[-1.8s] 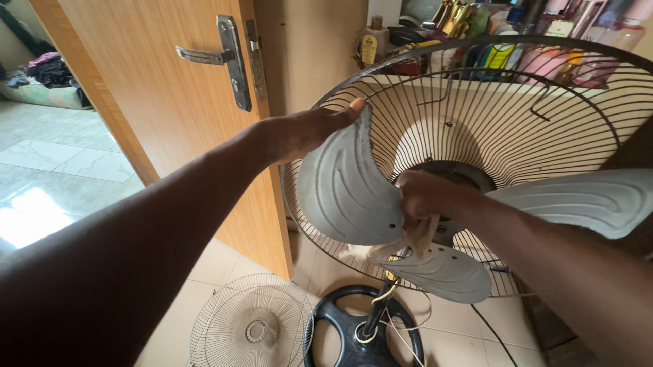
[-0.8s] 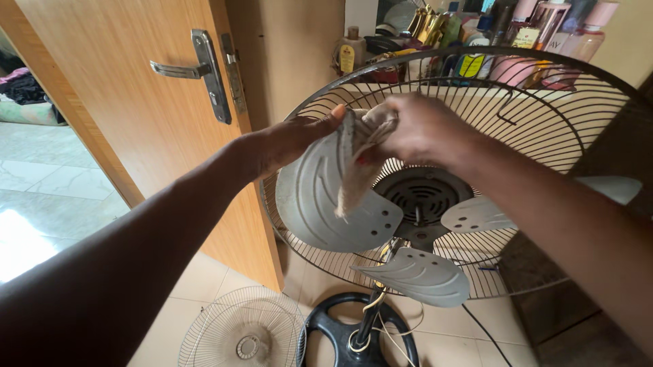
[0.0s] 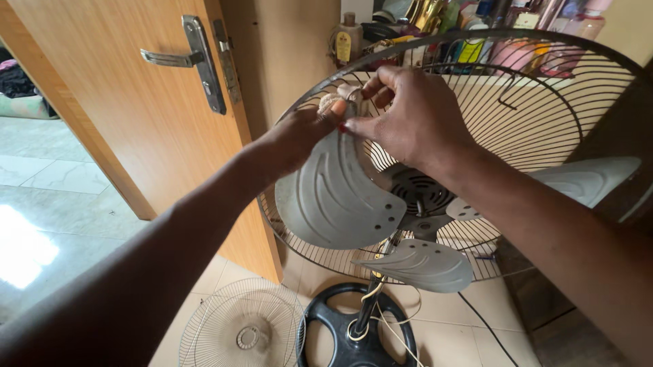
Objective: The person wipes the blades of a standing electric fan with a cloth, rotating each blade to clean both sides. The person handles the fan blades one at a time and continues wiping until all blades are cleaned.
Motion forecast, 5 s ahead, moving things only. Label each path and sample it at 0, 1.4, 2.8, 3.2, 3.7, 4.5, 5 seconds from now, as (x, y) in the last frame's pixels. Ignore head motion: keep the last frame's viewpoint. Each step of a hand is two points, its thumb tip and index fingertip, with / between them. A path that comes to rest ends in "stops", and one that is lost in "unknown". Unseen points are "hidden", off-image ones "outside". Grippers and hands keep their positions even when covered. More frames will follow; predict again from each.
beige cleaning cloth: (340, 99) (249, 202) (352, 248) (357, 248) (389, 243) (350, 237) (395, 208)
grey three-blade fan rotor: (418, 222) (408, 222) (411, 221) (413, 224) (411, 224) (394, 215) (400, 215)
left hand: (335, 109)/(325, 139) (309, 146)/(282, 161) (343, 243)/(344, 237) (350, 241)/(351, 235) (382, 231)/(382, 223) (355, 235)/(348, 227) (419, 220)/(408, 212)
right hand: (350, 129)/(371, 99) (356, 111)/(351, 67) (327, 102)/(335, 115) (329, 95)/(341, 110) (330, 95)/(341, 110) (370, 61)/(369, 79) (367, 83)/(370, 94)

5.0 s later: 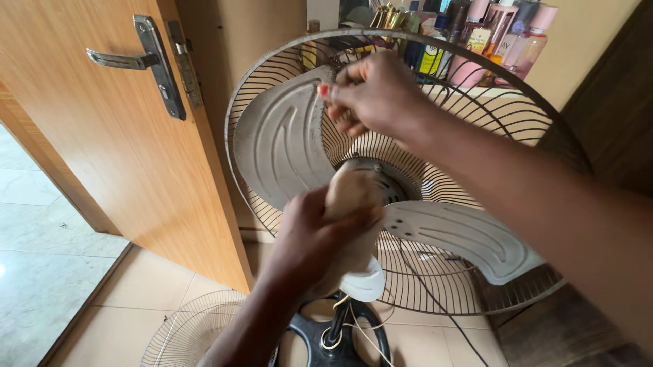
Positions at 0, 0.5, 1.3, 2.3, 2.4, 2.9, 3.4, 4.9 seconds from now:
beige cleaning cloth: (351, 209) (445, 189) (395, 220) (500, 191) (534, 194) (523, 160) (539, 98) (450, 114)
grey three-blade fan rotor: (357, 216) (360, 220) (358, 226) (366, 225) (365, 222) (367, 228) (360, 229) (370, 231)
left hand: (372, 220)/(365, 213) (446, 207)/(410, 170) (349, 219)/(360, 219) (361, 224)/(359, 219) (359, 222)/(360, 219) (439, 198)/(462, 168) (424, 143)/(430, 128) (381, 78)/(412, 114)
right hand: (321, 87)/(326, 98) (435, 183)/(427, 159) (373, 253)/(385, 211) (517, 211)/(493, 194) (546, 212)/(536, 207) (513, 179)/(510, 145) (502, 143)/(527, 101) (412, 146)/(434, 92)

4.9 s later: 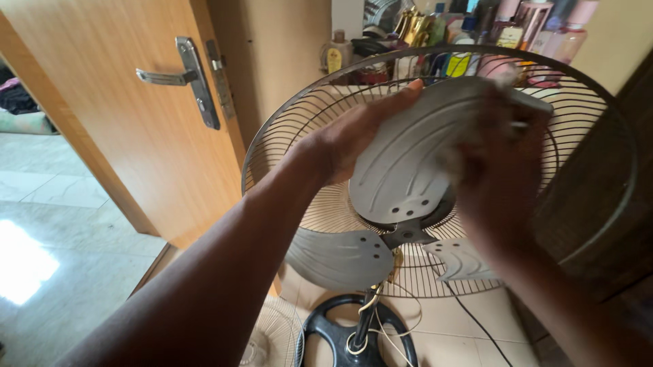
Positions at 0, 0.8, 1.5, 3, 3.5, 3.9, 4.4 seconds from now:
beige cleaning cloth: (485, 117) (462, 125) (458, 121) (442, 182) (475, 145) (419, 199) (461, 139)
left hand: (414, 86)/(443, 118) (445, 77)/(430, 107) (440, 81)/(421, 100) (465, 101)/(469, 88) (448, 85)/(453, 84) (437, 80)/(425, 106) (431, 80)/(421, 107)
right hand: (445, 150)/(467, 97) (445, 150)/(469, 87) (434, 150)/(461, 83) (441, 167)/(445, 157) (491, 117)/(479, 115) (416, 192)/(415, 180) (475, 122)/(474, 113)

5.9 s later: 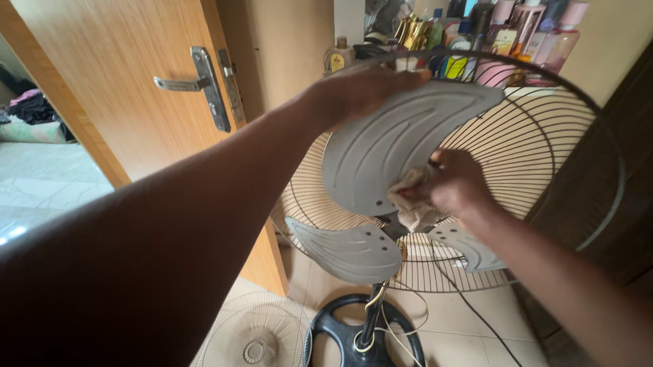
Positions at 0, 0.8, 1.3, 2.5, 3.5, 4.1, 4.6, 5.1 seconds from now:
beige cleaning cloth: (413, 200) (418, 167) (405, 189) (369, 178) (348, 152) (345, 164) (365, 191) (374, 147)
left hand: (425, 76)/(417, 105) (426, 78)/(425, 104) (429, 74)/(426, 107) (420, 72)/(430, 111) (409, 85)/(380, 123) (402, 78)/(412, 126) (399, 67)/(414, 123) (397, 79)/(389, 105)
right hand: (404, 195)/(412, 173) (414, 148)/(429, 150) (397, 168)/(421, 181) (385, 217)/(349, 185) (354, 167)/(342, 140) (373, 182)/(355, 174) (385, 211)/(360, 198) (374, 156)/(354, 126)

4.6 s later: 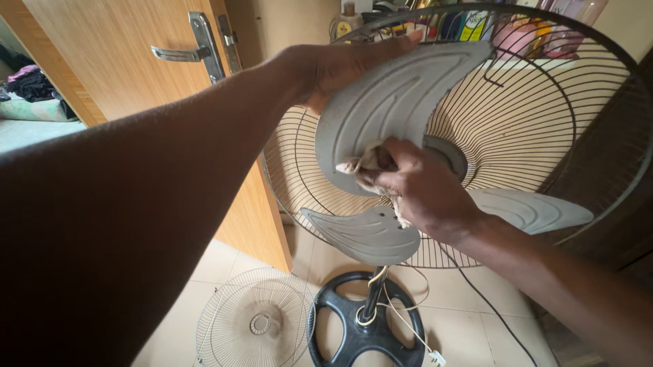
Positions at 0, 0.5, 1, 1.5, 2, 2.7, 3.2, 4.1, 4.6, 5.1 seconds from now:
beige cleaning cloth: (369, 169) (381, 121) (388, 132) (477, 145) (523, 171) (429, 112) (419, 150) (385, 132) (346, 149) (360, 177)
grey three-blade fan rotor: (411, 200) (415, 206) (419, 221) (436, 182) (422, 207) (417, 202) (416, 211) (417, 211) (418, 203) (408, 205)
left hand: (411, 34)/(423, 98) (408, 49)/(398, 79) (415, 61)/(414, 86) (448, 8)/(424, 38) (420, 50)/(397, 65) (404, 92)/(418, 80) (425, 72)/(407, 73) (382, 81)/(373, 90) (361, 111)/(360, 108) (369, 85)/(379, 104)
right hand: (389, 189)/(364, 176) (380, 132)/(360, 99) (390, 122)/(372, 113) (474, 148)/(471, 113) (517, 169)/(526, 123) (431, 113)/(451, 94) (428, 134)/(427, 111) (406, 109)/(410, 109) (351, 130)/(381, 119) (393, 161)/(408, 138)

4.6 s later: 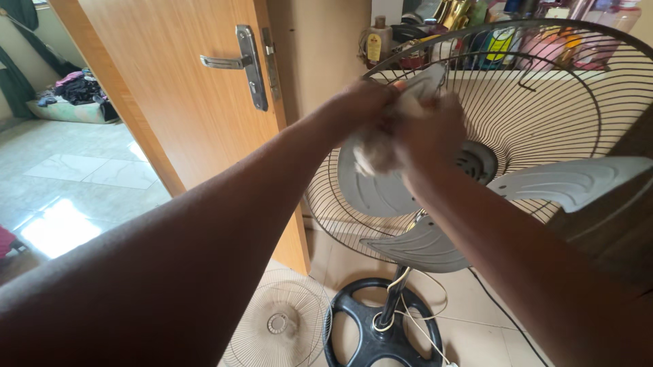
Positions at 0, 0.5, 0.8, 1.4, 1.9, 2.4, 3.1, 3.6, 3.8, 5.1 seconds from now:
beige cleaning cloth: (383, 141) (394, 169) (383, 122) (425, 212) (414, 216) (403, 225) (407, 200) (463, 140) (453, 129) (382, 209)
left hand: (396, 107)/(394, 105) (409, 80)/(416, 99) (417, 61)/(417, 106) (411, 77)/(409, 120) (418, 73)/(420, 123) (414, 71)/(414, 119) (418, 79)/(412, 120) (429, 62)/(426, 80) (428, 56)/(433, 82) (382, 190)/(378, 171)
right hand: (389, 123)/(418, 112) (428, 154)/(443, 132) (372, 137)/(385, 105) (421, 229)/(410, 224) (426, 199)/(417, 179) (425, 201)/(428, 189) (423, 168)/(425, 152) (452, 100)/(454, 84) (442, 99)/(437, 83) (471, 50)/(481, 55)

